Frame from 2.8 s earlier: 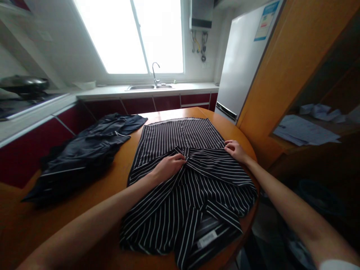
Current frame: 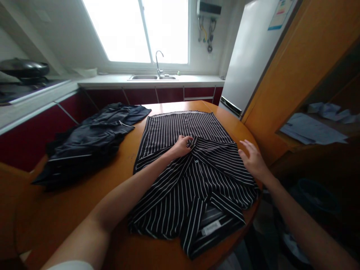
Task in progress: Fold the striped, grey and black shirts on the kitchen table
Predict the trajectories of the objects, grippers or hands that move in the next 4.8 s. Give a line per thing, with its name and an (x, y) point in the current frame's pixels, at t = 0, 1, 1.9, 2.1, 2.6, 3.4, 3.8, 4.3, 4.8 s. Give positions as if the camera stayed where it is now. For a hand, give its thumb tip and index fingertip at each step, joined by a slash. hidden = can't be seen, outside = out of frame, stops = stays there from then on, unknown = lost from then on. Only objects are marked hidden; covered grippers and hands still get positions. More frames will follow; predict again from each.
left hand: (190, 149)/(193, 141) (196, 153)/(198, 141) (188, 143)/(191, 137) (178, 137)/(179, 137) (183, 143)/(180, 145) (196, 153)/(199, 145) (196, 153)/(197, 143) (196, 154)/(197, 143) (181, 142)/(179, 143)
right hand: (240, 150)/(239, 142) (196, 146)/(195, 139) (197, 145)/(195, 138) (199, 140)/(197, 137) (191, 152)/(192, 153) (198, 145)/(199, 138) stops

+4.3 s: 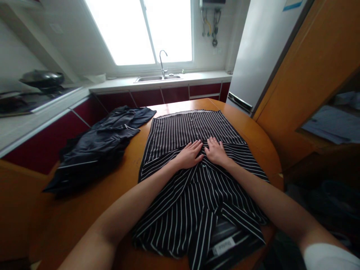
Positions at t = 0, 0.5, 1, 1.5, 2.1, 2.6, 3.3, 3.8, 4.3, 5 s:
black shirt with white stripes: (197, 170) (198, 170) (200, 171) (204, 173) (200, 172) (202, 171) (203, 171) (201, 172) stops
left hand: (204, 156)/(204, 144) (187, 143)/(184, 145) (189, 143)/(189, 143) (190, 144)/(191, 143) (187, 144)/(189, 144) (182, 143)/(189, 140) (173, 170)/(179, 159) (181, 184)/(188, 169) unknown
right hand: (206, 147)/(208, 140) (205, 147)/(207, 139) (202, 147)/(201, 139) (194, 158)/(190, 148) (193, 156)/(190, 146) unknown

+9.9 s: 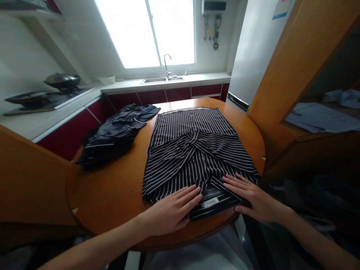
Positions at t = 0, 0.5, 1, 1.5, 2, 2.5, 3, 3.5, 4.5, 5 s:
black shirt with white stripes: (196, 154) (197, 154) (196, 148) stops
left hand: (188, 221)/(206, 198) (181, 212)/(198, 200) (187, 173)/(176, 177) (186, 176)/(184, 172) (170, 193)/(174, 183) (172, 193)/(176, 184) (194, 203)/(201, 179) (192, 206)/(201, 184) (189, 198)/(195, 179) (164, 199)/(168, 195)
right hand: (236, 209)/(224, 186) (240, 197)/(232, 196) (227, 164)/(222, 161) (224, 165)/(220, 162) (243, 176)/(241, 171) (244, 169)/(242, 166) (216, 189)/(209, 169) (210, 200)/(200, 180) (228, 188)/(223, 173) (249, 178)/(251, 182)

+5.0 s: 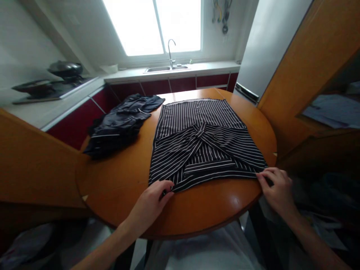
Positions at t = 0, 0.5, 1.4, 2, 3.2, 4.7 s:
black shirt with white stripes: (201, 140) (201, 139) (200, 139) (201, 139) (201, 142) (198, 131)
left hand: (170, 191)/(173, 187) (180, 185)/(186, 174) (172, 182)/(192, 172) (165, 189)/(181, 189) (164, 172)/(166, 173) (174, 123)/(172, 127)
right hand: (258, 174)/(259, 177) (250, 172)/(247, 167) (254, 170)/(235, 163) (263, 173)/(249, 170) (268, 167)/(260, 167) (225, 117)/(227, 121)

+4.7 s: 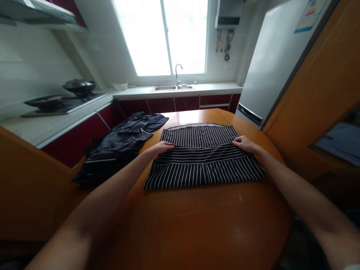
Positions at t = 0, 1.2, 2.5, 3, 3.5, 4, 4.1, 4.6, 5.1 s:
black shirt with white stripes: (202, 156) (204, 154) (201, 156) (202, 157) (203, 155) (201, 166) stops
left hand: (178, 148)/(175, 150) (183, 156)/(180, 148) (154, 182)/(151, 178) (156, 184)/(154, 179) (152, 184)/(153, 183) (137, 195)/(138, 192) (143, 176)/(145, 172) (164, 158)/(162, 159) (164, 155)/(163, 153)
right hand: (232, 143)/(234, 147) (224, 150)/(227, 144) (262, 170)/(261, 172) (260, 164)/(262, 164) (263, 172)/(261, 165) (264, 182)/(261, 178) (256, 167)/(253, 164) (236, 155)/(237, 157) (238, 152)/(239, 155)

